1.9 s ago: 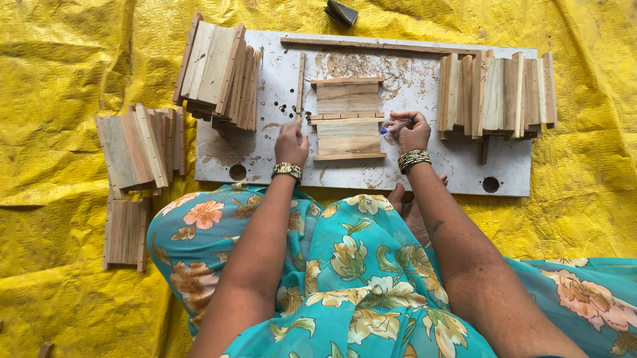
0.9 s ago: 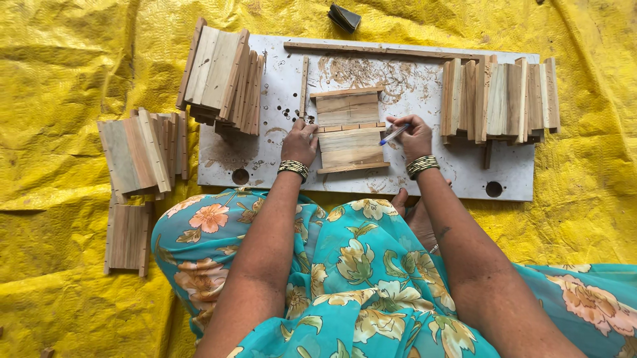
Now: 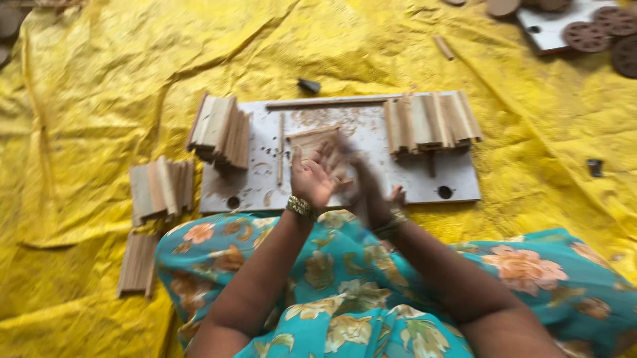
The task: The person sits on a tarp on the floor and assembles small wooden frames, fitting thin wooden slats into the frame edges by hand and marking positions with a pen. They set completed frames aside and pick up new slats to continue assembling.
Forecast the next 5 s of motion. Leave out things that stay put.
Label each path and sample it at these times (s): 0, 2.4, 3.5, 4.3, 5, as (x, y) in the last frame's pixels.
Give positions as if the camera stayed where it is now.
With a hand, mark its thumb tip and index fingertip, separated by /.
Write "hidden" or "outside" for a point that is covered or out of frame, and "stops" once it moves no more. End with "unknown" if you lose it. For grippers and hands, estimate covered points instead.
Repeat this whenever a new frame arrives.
ballpoint pen with blue cap: hidden (416, 156) (396, 162) (380, 178) (379, 176)
small wooden slatted frame: (328, 165) (328, 165) (327, 178) (335, 194) (338, 193)
left hand: (298, 147)/(332, 140) outside/(592, 353) (339, 213)/(337, 189) (357, 210)/(352, 173) (360, 210)/(355, 173)
right hand: (349, 172)/(342, 161) (402, 133)/(401, 130) (374, 154)/(368, 153) (359, 171)/(362, 169) (361, 172)/(362, 168)

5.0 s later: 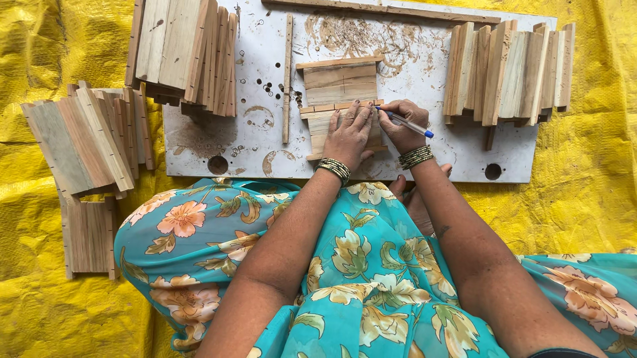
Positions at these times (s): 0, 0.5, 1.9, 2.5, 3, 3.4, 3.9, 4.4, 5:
ballpoint pen with blue cap: (403, 121) (403, 122) (402, 122) (400, 121) (410, 121) (390, 118) (390, 123) stops
left hand: (369, 157)/(372, 111) (369, 158)/(372, 112) (367, 158)/(372, 113) (367, 158)/(371, 113) (363, 145)/(359, 101) (358, 148)/(350, 99) (358, 152)/(356, 105) stops
right hand: (381, 112)/(383, 107) (379, 112)/(381, 107) (379, 112)/(381, 107) (378, 112)/(380, 107) (382, 109)/(386, 105) (367, 108)/(369, 105) (365, 112)/(368, 107) stops

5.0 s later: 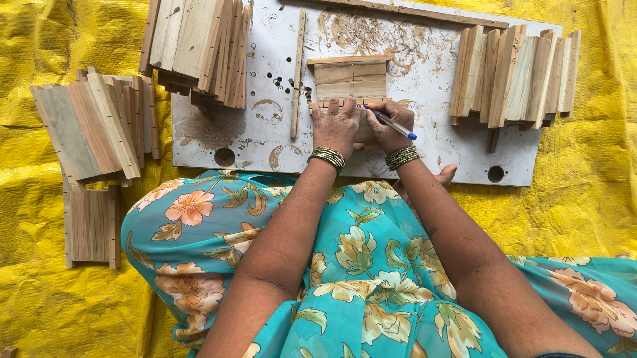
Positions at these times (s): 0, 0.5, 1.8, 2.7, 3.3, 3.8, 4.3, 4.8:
ballpoint pen with blue cap: (390, 122) (390, 122) (389, 123) (402, 115) (380, 118) stops
left hand: (359, 150)/(357, 105) (358, 151)/(356, 105) (358, 150)/(356, 107) (347, 126)/(340, 91) (339, 124)/(345, 100) stops
right hand: (368, 111)/(371, 107) (367, 112)/(370, 109) (366, 113)/(369, 109) (374, 106)/(376, 101) (357, 108)/(360, 105) stops

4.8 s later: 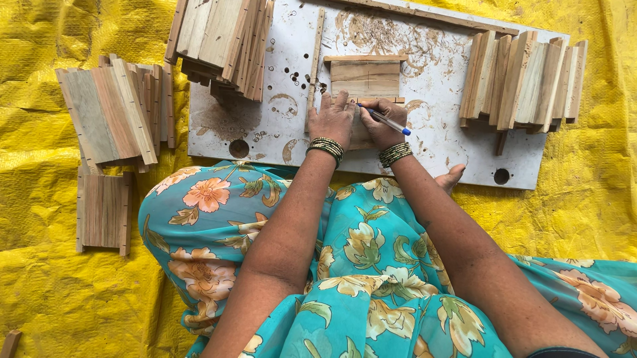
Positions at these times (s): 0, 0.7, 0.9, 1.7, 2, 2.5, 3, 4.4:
ballpoint pen with blue cap: (384, 119) (383, 119) (383, 118) (375, 116) (374, 116) (372, 116) stops
left hand: (344, 122)/(352, 101) (343, 122)/(351, 101) (341, 123)/(350, 103) (328, 117)/(338, 103) (340, 105)/(331, 109) (342, 105)/(328, 109) (336, 112)/(331, 112) (334, 113)/(335, 107)
right hand: (361, 109)/(364, 105) (360, 110)/(363, 107) (361, 109)/(363, 104) (351, 109)/(352, 105) (350, 110)/(352, 105) stops

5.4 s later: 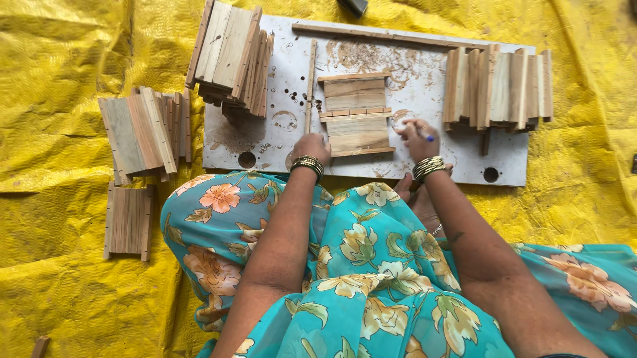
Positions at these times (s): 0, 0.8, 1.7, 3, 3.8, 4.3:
ballpoint pen with blue cap: (422, 133) (396, 145) (405, 139) (397, 135) (398, 135) (391, 131)
small wooden slatted frame: (358, 135) (342, 125) (344, 135) (353, 135) stops
left hand: (328, 144)/(322, 142) (322, 120)/(314, 113) (373, 126)/(374, 110) (325, 134)/(321, 128) (323, 132)/(319, 124) (314, 132)/(314, 113)
right hand: (407, 119)/(400, 120) (385, 130)/(377, 133) (382, 125)/(377, 119) (386, 121)/(384, 113) (386, 118)/(385, 108) (383, 123)/(384, 107)

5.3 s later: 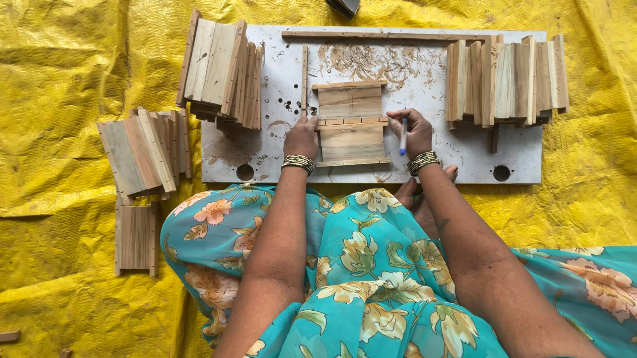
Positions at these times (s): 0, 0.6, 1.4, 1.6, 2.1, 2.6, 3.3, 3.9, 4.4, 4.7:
ballpoint pen with blue cap: (403, 135) (438, 124) (420, 132) (417, 131) (414, 138) stops
left hand: (314, 134)/(316, 119) (331, 129)/(337, 119) (377, 162)/(377, 137) (378, 157)/(378, 130) (373, 155)/(380, 135) stops
right hand: (389, 120)/(390, 115) (432, 100)/(411, 102) (393, 124)/(393, 119) (391, 124)/(392, 121) (389, 131)/(390, 127) stops

